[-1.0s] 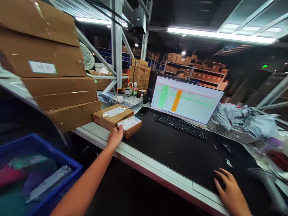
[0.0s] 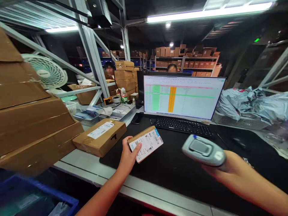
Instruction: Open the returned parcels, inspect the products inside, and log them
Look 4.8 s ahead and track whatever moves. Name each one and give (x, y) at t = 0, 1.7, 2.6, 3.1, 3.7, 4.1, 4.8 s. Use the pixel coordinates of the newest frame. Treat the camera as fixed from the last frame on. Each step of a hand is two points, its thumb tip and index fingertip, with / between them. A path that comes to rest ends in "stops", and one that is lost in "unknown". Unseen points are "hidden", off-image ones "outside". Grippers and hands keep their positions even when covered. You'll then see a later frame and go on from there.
gray barcode scanner: (205, 153) hidden hidden outside hidden hidden hidden
slim black utility knife: (221, 139) (221, 139) hidden hidden (195, 134) (147, 134) (167, 128)
left hand: (139, 143)/(132, 139) (155, 155)/(148, 141) (144, 146)/(146, 141) (146, 147)/(146, 139) (155, 157)/(134, 138) (154, 158)/(129, 140) (154, 157)/(130, 137)

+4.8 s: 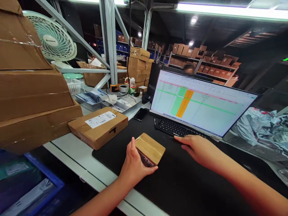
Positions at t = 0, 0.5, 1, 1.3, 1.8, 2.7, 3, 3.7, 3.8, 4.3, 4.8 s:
small cardboard box: (149, 151) (149, 152) (152, 150) (152, 148) (151, 151) (150, 152) (149, 155) (150, 151) (148, 153) (145, 138) (147, 136)
slim black utility knife: (176, 137) (153, 140) (175, 152) (179, 131) (162, 137) (170, 134) (183, 129) (182, 146) (184, 144) (188, 136) (160, 148)
clear bubble wrap: hidden hidden hidden hidden hidden (151, 150) (151, 150) (151, 150) (151, 150) (144, 137) (146, 133)
left hand: (154, 166)/(132, 137) (154, 166)/(133, 137) (153, 166)/(145, 137) (151, 170)/(155, 148) (154, 173)/(150, 152) (152, 145)/(155, 138) (154, 146)/(157, 140) (158, 140)/(154, 139) (159, 138)/(152, 140) (141, 128)/(140, 119) (142, 128)/(139, 123)
right hand: (182, 148)/(172, 140) (159, 143)/(151, 139) (187, 159)/(173, 152) (177, 138)/(174, 128) (157, 143)/(158, 136) (163, 138)/(162, 136) (179, 137)/(173, 132) (179, 150)/(173, 146) (181, 147)/(175, 143) (188, 141)/(182, 136) (159, 154)/(155, 147)

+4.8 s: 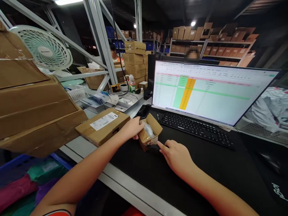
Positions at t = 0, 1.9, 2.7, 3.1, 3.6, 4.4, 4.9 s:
small cardboard box: (149, 133) (145, 133) (149, 140) (152, 149) (153, 143) (140, 120) (143, 121)
clear bubble wrap: (148, 130) (146, 130) (149, 136) (153, 145) (152, 138) (170, 124) (165, 130)
round white cosmetic jar: hidden (146, 130) (149, 136) (153, 145) (160, 136) (170, 123) (164, 132)
white jar lid with black lettering: hidden hidden hidden hidden hidden (170, 121) (164, 126)
left hand: (143, 125)/(141, 120) (133, 135)/(139, 132) (139, 128)/(139, 127) (145, 130)/(150, 127) (144, 137)/(147, 123) (132, 117)/(126, 108) (166, 135)/(161, 126)

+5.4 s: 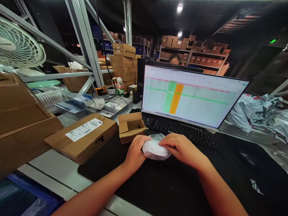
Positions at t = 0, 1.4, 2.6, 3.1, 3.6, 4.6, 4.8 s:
clear bubble wrap: (157, 148) (152, 157) (150, 170) stops
round white cosmetic jar: (156, 150) (153, 158) (147, 149) (148, 152) (150, 159) (154, 160) (151, 152)
white jar lid with black lettering: (157, 146) (154, 156) (150, 147) (150, 149) (151, 157) (156, 157) (167, 157)
left hand: (150, 147)/(151, 141) (150, 143)/(150, 144) (140, 139)/(154, 140) (144, 139)/(151, 144) unknown
right hand: (165, 145)/(156, 147) (158, 157)/(154, 147) (142, 156)/(154, 133) (145, 164)/(149, 139) (154, 168)/(144, 147) (164, 166)/(147, 151) (176, 167)/(158, 148)

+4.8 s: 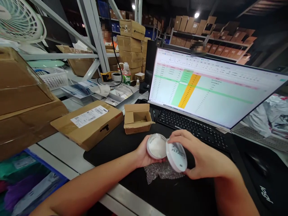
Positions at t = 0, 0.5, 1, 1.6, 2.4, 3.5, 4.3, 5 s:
white jar lid with black lettering: (177, 156) (173, 157) (173, 157) (173, 157) (173, 157) (173, 157) (173, 157) (180, 141)
round white inner seal liner: (157, 146) (156, 144) (157, 146) (175, 137) (172, 135) (155, 146) (156, 142) (159, 144)
left hand: (155, 135)/(166, 144) (150, 135)/(164, 135) (153, 140)/(163, 134) (148, 133)/(158, 132) (150, 135)/(161, 135) (152, 135)/(159, 139) (152, 134)/(159, 135) (148, 133)/(162, 135)
right hand: (186, 168)/(167, 145) (170, 146)/(167, 140) (158, 142)/(156, 142) (177, 127)/(178, 126) (176, 125)/(177, 126) (153, 151)/(153, 145) (162, 139)/(156, 134) (174, 153)/(178, 129)

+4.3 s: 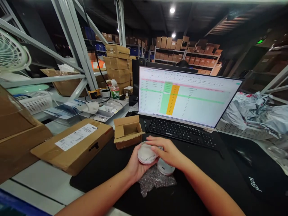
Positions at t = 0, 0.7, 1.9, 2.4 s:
round white cosmetic jar: (148, 154) (148, 154) (161, 161) (158, 154)
white jar lid with black lettering: (166, 166) (169, 146) (162, 154) (159, 153)
left hand: (143, 144)/(150, 144) (139, 143)/(152, 144) (159, 160)/(159, 153) (155, 155)/(155, 151)
right hand: (152, 147)/(146, 143) (165, 159)/(168, 136) (173, 170)/(171, 155) unknown

